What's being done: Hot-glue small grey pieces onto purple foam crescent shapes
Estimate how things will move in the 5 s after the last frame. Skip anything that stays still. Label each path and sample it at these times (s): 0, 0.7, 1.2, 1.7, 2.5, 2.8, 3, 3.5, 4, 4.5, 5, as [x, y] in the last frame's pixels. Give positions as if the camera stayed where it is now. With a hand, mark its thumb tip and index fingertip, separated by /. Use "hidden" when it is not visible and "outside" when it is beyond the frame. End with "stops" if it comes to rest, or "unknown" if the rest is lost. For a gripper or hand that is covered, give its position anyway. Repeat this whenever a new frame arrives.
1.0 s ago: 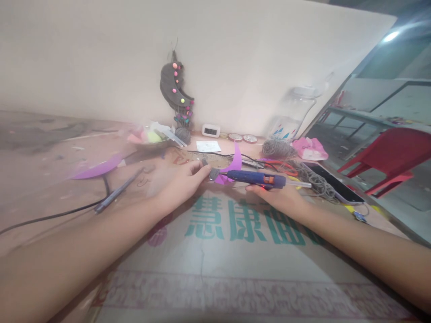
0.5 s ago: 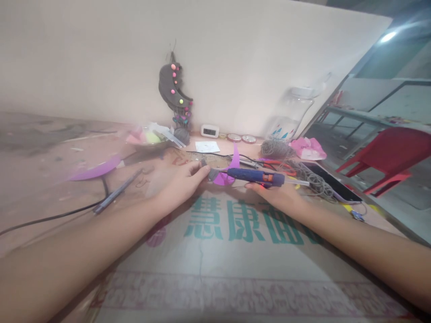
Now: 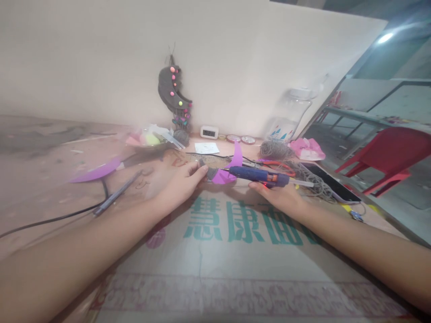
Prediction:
blue hot glue gun: [260, 176] [261, 177] [239, 130] [221, 140] stops
purple foam crescent with grey yarn tip: [228, 174] [227, 175] [235, 175] [230, 163] [231, 163] [226, 173] [229, 171] [235, 181] [228, 163] [232, 166] [228, 158]
left hand: [209, 166]/[200, 181] [208, 167]/[201, 182] [213, 170]/[203, 185] [207, 164]/[201, 180] [209, 167]/[200, 182] [208, 166]/[199, 182] [208, 167]/[200, 183] [214, 174]/[204, 186] [207, 165]/[200, 181] [211, 168]/[203, 182] [214, 173]/[210, 182]
right hand: [247, 182]/[250, 179] [250, 182]/[251, 181] [237, 138]/[238, 140] [232, 147]/[231, 148] [204, 196]/[210, 195] [228, 169]/[229, 175] [235, 174]/[234, 178] [242, 162]/[242, 165] [238, 165]/[242, 174] [235, 163]/[238, 163] [241, 161]/[235, 176]

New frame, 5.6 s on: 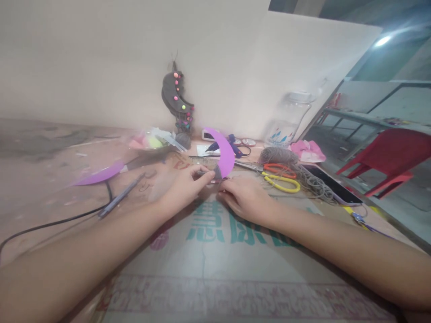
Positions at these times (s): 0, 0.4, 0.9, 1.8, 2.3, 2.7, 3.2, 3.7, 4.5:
purple foam crescent with grey yarn tip: [226, 158] [229, 163] [236, 180] [249, 193] [261, 205] [234, 162] [235, 158] [238, 168] [248, 187]
left hand: [213, 174]/[210, 181] [216, 176]/[213, 184] [222, 186]/[217, 194] [226, 200]/[222, 204] [225, 207]/[225, 212] [220, 180]/[217, 189] [222, 182]/[219, 183] unknown
right hand: [222, 194]/[224, 197] [232, 187]/[229, 186] [240, 174]/[236, 176] [249, 160]/[248, 161] [244, 164]/[245, 166] [245, 164]/[237, 163] [231, 177]/[235, 185] [228, 189]/[226, 180] [230, 183]/[231, 183]

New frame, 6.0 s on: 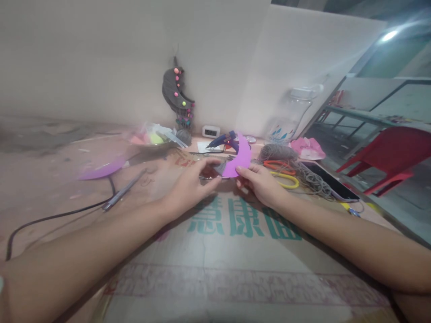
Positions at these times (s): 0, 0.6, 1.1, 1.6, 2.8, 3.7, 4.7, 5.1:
purple foam crescent with grey yarn tip: [240, 160] [240, 161] [242, 159] [238, 166] [236, 161] [234, 164] [231, 165] [235, 161]
left hand: [220, 178]/[222, 164] [218, 177]/[219, 170] [215, 166]/[208, 149] [214, 166]/[209, 175] [215, 166]/[210, 174] [221, 177]/[220, 183] [222, 175]/[220, 184] [216, 166]/[216, 170]
right hand: [236, 168]/[237, 178] [234, 169]/[235, 181] [235, 167]/[239, 181] [236, 181]/[231, 158] [237, 178]/[230, 168] [230, 177]/[232, 183] [229, 178]/[229, 183] [234, 172]/[234, 181]

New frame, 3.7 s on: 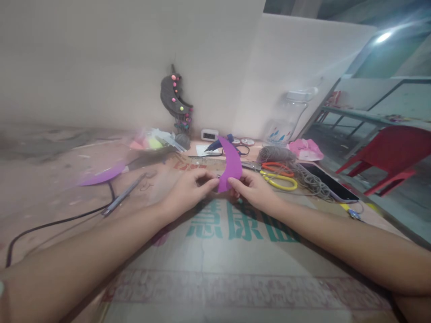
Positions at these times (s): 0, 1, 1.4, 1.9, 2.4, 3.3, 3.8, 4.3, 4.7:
purple foam crescent with grey yarn tip: [232, 167] [229, 168] [232, 164] [217, 199] stops
grey yarn skein: [275, 155] [275, 155] [275, 155] [275, 155] [275, 155] [266, 147] [260, 149] [262, 147] [271, 140]
left hand: [219, 180]/[218, 186] [219, 178]/[218, 187] [213, 170]/[214, 173] [210, 169]/[205, 182] [210, 170]/[206, 181] [208, 170]/[203, 182] [210, 170]/[204, 183] stops
right hand: [227, 180]/[230, 187] [227, 182]/[227, 187] [231, 176]/[232, 184] [235, 185]/[224, 176] [232, 179]/[231, 182] [290, 178]/[261, 168] [272, 155]/[277, 159] [289, 126]/[284, 137] [373, 79]/[350, 96]

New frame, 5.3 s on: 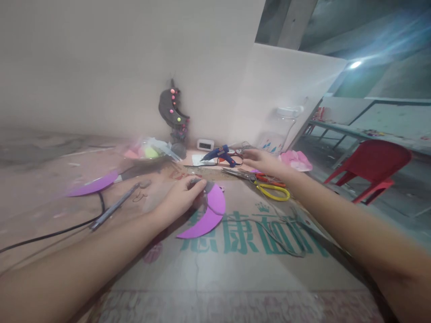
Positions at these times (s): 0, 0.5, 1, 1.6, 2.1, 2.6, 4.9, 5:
blue hot glue gun: [218, 153] [222, 149] [249, 161] [245, 194] [246, 192] [244, 196] [246, 193] [246, 193]
right hand: [243, 161]/[240, 154] [226, 161]/[227, 156] [240, 171]/[239, 173] [240, 201]/[247, 207] [240, 199]/[251, 209] [237, 204]/[245, 203] [236, 201]/[243, 200] [236, 201]/[244, 200]

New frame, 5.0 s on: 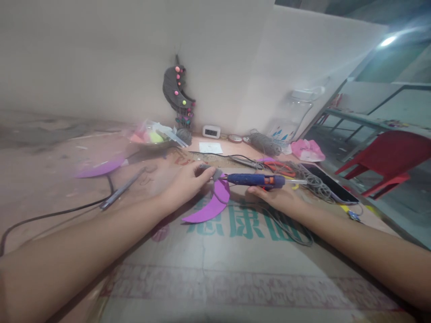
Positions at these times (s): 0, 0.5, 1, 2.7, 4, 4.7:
blue hot glue gun: [255, 180] [257, 178] hidden [227, 138] stops
purple foam crescent with grey yarn tip: [217, 201] [218, 200] [217, 201] [219, 195] [219, 204] [219, 210]
left hand: [215, 168]/[210, 180] [215, 168]/[211, 179] [215, 169]/[211, 180] [213, 166]/[211, 175] [219, 174]/[213, 185] [221, 179]/[215, 190]

